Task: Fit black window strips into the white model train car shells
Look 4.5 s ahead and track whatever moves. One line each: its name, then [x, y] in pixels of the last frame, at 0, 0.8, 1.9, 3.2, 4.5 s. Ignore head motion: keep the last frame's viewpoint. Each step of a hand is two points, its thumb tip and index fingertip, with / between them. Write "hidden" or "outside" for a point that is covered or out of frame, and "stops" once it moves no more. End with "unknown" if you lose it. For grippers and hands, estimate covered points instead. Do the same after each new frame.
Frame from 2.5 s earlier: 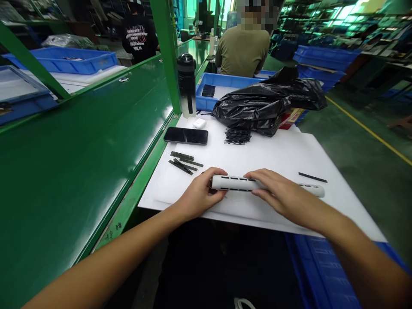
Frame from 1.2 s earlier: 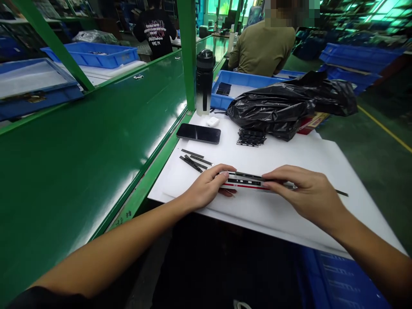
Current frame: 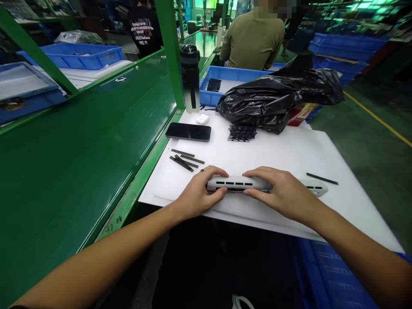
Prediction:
white model train car shell: [265, 185] [265, 187] [272, 192] [268, 189] [265, 188]
single black window strip: [323, 179] [323, 179] [323, 179] [233, 186] [234, 180]
left hand: [225, 189]/[228, 177] [227, 191]/[227, 180] [225, 182]/[226, 170] [223, 186]/[230, 181] [224, 174]/[225, 172]
right hand: [248, 188]/[243, 176] [238, 190]/[239, 179] [313, 171]/[310, 167] [242, 186]/[246, 184] [251, 195]/[248, 180]

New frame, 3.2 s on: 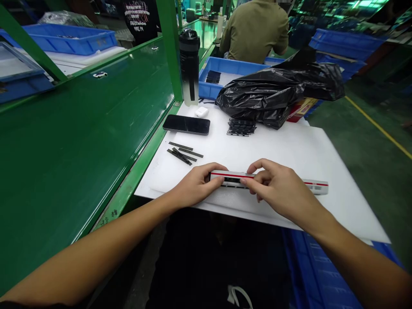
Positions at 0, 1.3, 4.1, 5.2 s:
left hand: [222, 179]/[229, 175] [223, 167]/[224, 165] [246, 175]/[249, 170] [223, 79]/[220, 78]
right hand: [241, 180]/[246, 178] [249, 188]/[247, 174] [268, 154]/[265, 165] [224, 129]/[224, 136]

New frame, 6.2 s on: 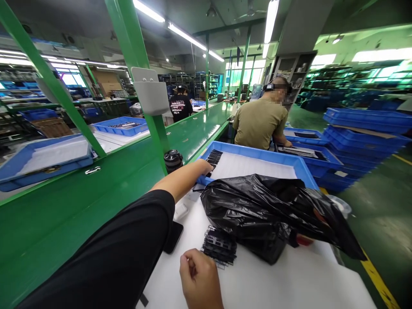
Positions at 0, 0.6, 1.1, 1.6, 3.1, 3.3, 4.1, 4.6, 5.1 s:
bunch of black window strips: [210, 169] [210, 169] [210, 169] [210, 166] [207, 169] [207, 169] [210, 168] [209, 157] [169, 258]
left hand: [210, 177]/[210, 174] [209, 175]/[208, 173] [213, 174]/[212, 172] [215, 174]/[213, 172] [211, 178]/[209, 175] [211, 179]/[210, 176] [213, 177]/[210, 174] [214, 153]/[211, 164] [159, 257]/[154, 307]
right hand: [185, 258]/[185, 270] [186, 259]/[185, 270] [184, 259]/[185, 272] [184, 259]/[184, 270] [185, 258]/[183, 269] [184, 258]/[183, 270] [184, 259]/[184, 272] [187, 258]/[185, 269] [228, 237]/[218, 252]

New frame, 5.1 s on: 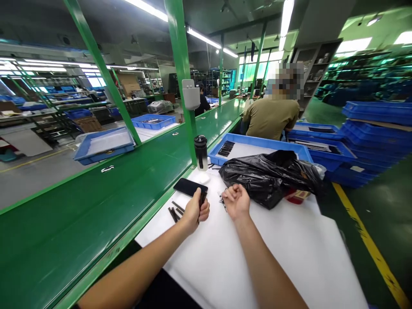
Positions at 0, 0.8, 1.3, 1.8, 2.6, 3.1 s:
bunch of black window strips: [202, 198] [194, 244] [197, 230] [226, 247] [280, 244] [289, 248]
left hand: [202, 187]/[201, 207] [193, 224]/[193, 254] [199, 218]/[211, 228] [225, 220]/[243, 235] [228, 227]/[240, 236] [233, 231]/[243, 242]
right hand: [241, 181]/[234, 191] [226, 208]/[228, 204] [194, 242]/[196, 242] [218, 251]/[223, 257] [289, 249]/[287, 240] [293, 244]/[291, 243]

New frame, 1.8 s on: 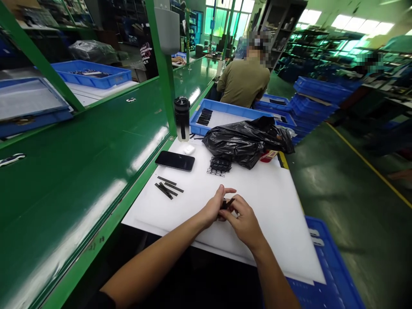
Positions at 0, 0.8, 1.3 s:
bunch of black window strips: [226, 204] [261, 193] [265, 194]
left hand: [223, 183]/[237, 193] [226, 189]/[235, 193] [230, 191]/[237, 198]
right hand: [221, 210]/[225, 212] [268, 194]/[266, 189] [269, 190]/[266, 190]

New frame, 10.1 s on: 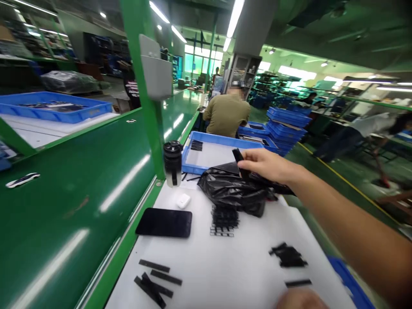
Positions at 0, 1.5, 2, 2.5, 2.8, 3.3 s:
small pile of dark window strips: [156, 282] [156, 282] [156, 282] [156, 282] [156, 282] [167, 285]
right hand: [237, 163]/[241, 168] outside outside outside [248, 303]/[244, 297] [180, 241]/[176, 241]

